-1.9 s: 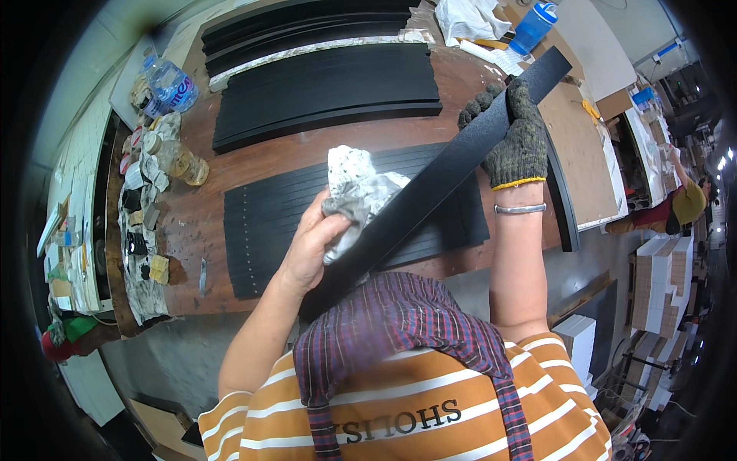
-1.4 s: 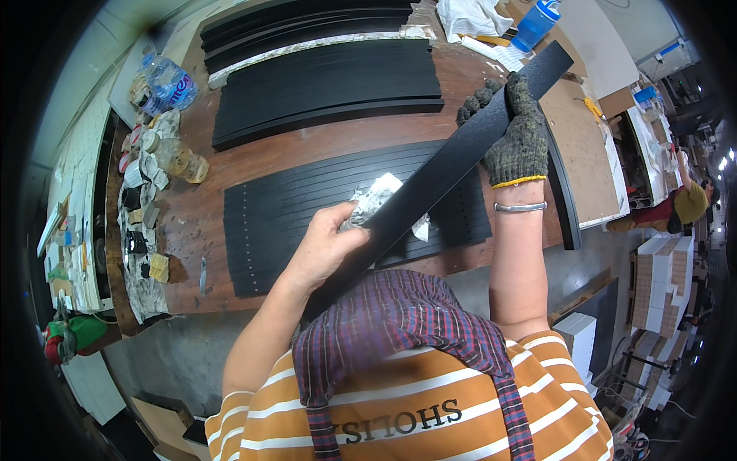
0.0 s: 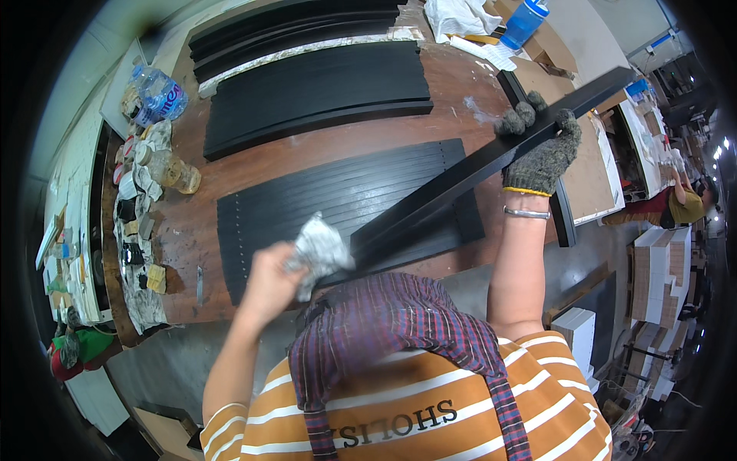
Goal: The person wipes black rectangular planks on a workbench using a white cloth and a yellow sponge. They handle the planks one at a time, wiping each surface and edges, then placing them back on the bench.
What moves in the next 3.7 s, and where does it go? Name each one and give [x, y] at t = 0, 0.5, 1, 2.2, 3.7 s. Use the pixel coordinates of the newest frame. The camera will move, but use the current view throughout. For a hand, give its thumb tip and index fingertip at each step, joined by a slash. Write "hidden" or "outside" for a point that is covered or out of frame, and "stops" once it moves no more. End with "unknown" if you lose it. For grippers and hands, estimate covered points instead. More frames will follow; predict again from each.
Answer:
white cloth: [319, 251] [361, 208] [342, 222] [366, 192] [242, 237]
black plank: [484, 165] [502, 160] [478, 125] [338, 214] [305, 134]
left hand: [312, 266]/[311, 251] [350, 256]/[355, 223] [342, 239]/[335, 214] [332, 219]/[333, 196] [248, 255]/[231, 246]
right hand: [559, 109]/[529, 99] [593, 123]/[563, 110] [558, 91]/[508, 70] [393, 260]/[380, 250] [342, 140]/[351, 132]

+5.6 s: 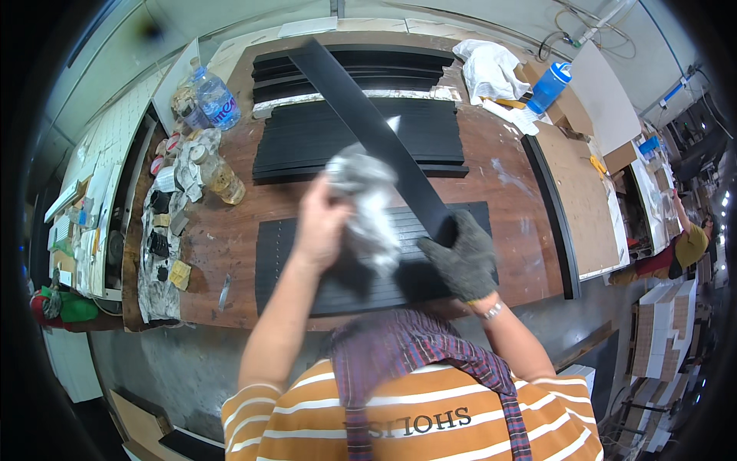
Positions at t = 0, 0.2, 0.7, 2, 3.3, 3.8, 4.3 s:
white cloth: [366, 205] [372, 176] [347, 315] [348, 261] [287, 229] stops
yellow sponge: [180, 274] [180, 274] [180, 274] [180, 274] [315, 229] [351, 244] [334, 261]
black plank: [386, 148] [363, 146] [459, 208] [465, 204] [466, 192] [481, 193] [521, 166]
left hand: [348, 190]/[351, 170] [385, 173]/[388, 147] [357, 311]/[362, 297] [340, 243]/[345, 230] [341, 259]/[319, 230] [358, 276]/[353, 251] [341, 289]/[324, 262]
right hand: [420, 250]/[445, 223] [417, 201]/[427, 179] [541, 115]/[512, 119] [592, 163]/[575, 158] [516, 145]/[504, 148] [538, 153]/[522, 156] [565, 129]/[546, 131]

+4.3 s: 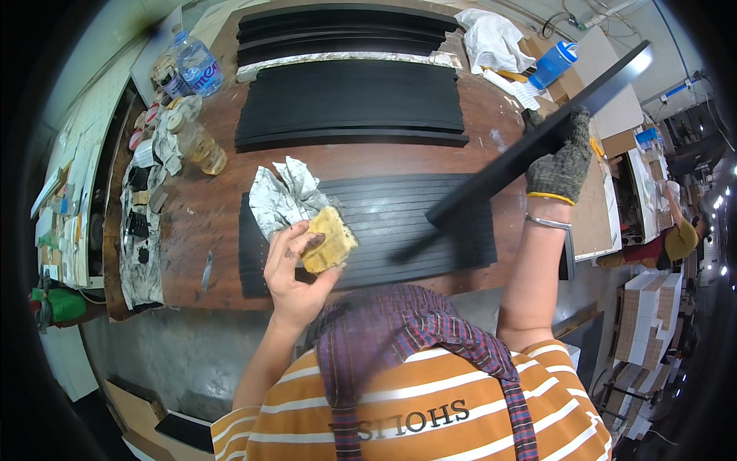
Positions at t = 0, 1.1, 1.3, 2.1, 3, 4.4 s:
white cloth: [283, 196] [283, 196] [283, 196] [293, 182] [320, 171] [237, 223]
yellow sponge: [328, 240] [202, 223] [163, 249] [154, 259] stops
black plank: [536, 141] [514, 130] [431, 130] [399, 202] [390, 250] [358, 143]
left hand: [333, 266]/[315, 237] [219, 235]/[196, 221] [175, 252]/[158, 248] [309, 205]/[303, 180] [334, 194]/[327, 172] [225, 227]/[224, 223]
right hand: [582, 109]/[561, 107] [504, 158]/[490, 126] [463, 209]/[442, 180] [434, 222]/[412, 246] [440, 293]/[424, 277] [405, 173]/[410, 172]

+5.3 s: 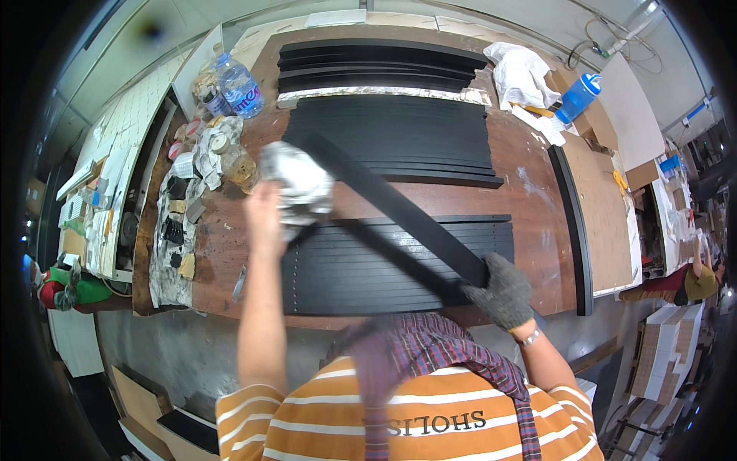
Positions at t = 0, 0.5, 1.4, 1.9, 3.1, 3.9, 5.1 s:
white cloth: [297, 187] [428, 162] [468, 223] [296, 253] [347, 249] [407, 264] [382, 232]
black plank: [409, 217] [434, 186] [496, 201] [499, 217] [521, 207] [498, 191] [377, 249]
left hand: [280, 179]/[290, 181] [436, 177]/[433, 159] [444, 245]/[470, 182] [299, 261]/[294, 236] [356, 242]/[356, 242] [405, 257]/[407, 250] [396, 259]/[390, 237]
right hand: [461, 287]/[479, 263] [503, 140]/[489, 126] [572, 143]/[556, 141] [608, 176]/[595, 173] [543, 158]/[532, 157] [454, 203]/[463, 199] [428, 315]/[439, 297]

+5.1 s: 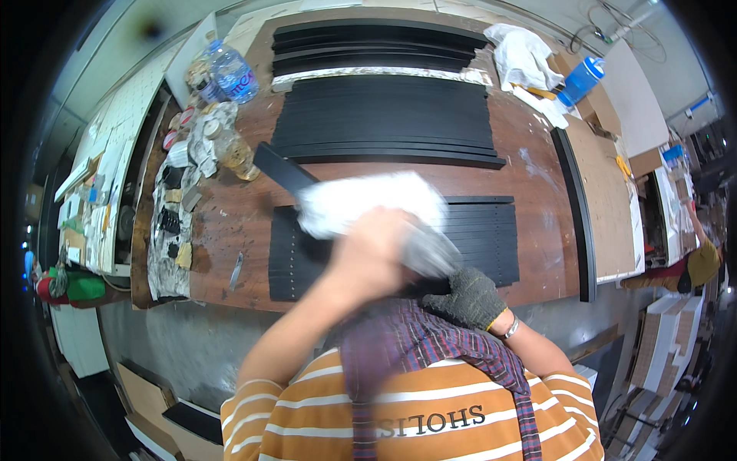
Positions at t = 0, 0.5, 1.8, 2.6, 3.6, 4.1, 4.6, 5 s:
white cloth: [380, 213] [243, 161] [258, 123] [424, 251] [450, 208] [424, 209] [373, 260] [329, 248]
black plank: [374, 230] [369, 256] [381, 223] [526, 132] [511, 158] [516, 182] [508, 194] [387, 119]
left hand: [395, 242]/[389, 218] [242, 151]/[253, 155] [278, 121]/[262, 104] [406, 285]/[429, 268] [441, 228]/[457, 191] [424, 240]/[420, 208] [384, 284]/[384, 263] [341, 259]/[330, 242]
right hand: [429, 300]/[441, 281] [447, 319]/[454, 299] [439, 292]/[430, 289] [548, 141]/[507, 123] [527, 159]/[492, 142] [552, 162]/[520, 147] [591, 140]/[563, 132] [405, 142]/[415, 134]

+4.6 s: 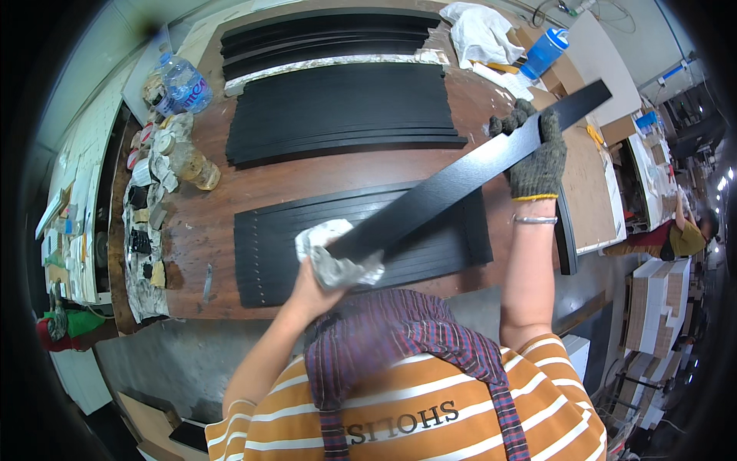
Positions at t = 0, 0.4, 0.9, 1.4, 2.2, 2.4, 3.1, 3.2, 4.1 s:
white cloth: [336, 256] [293, 248] [298, 251] [298, 252] [300, 250] [299, 250] [233, 161] [263, 144] [373, 236]
black plank: [472, 173] [338, 110] [341, 173] [342, 163] [348, 153] stops
black plank: [357, 194] [357, 194] [357, 194] [357, 194] [357, 187] [360, 183] [385, 196] [397, 175] [529, 145]
left hand: [351, 279]/[349, 257] [307, 258]/[293, 243] [309, 260]/[297, 244] [311, 260]/[298, 245] [308, 258]/[296, 246] [306, 257]/[294, 242] [225, 152]/[232, 149] [250, 145]/[256, 134] [381, 255]/[377, 215]
right hand: [555, 109]/[524, 103] [354, 131]/[365, 121] [314, 182]/[326, 169] [322, 177]/[323, 154] [368, 189]/[367, 173] [373, 185]/[372, 170] [413, 245]/[418, 201] [409, 228]/[424, 186] [561, 131]/[539, 97]

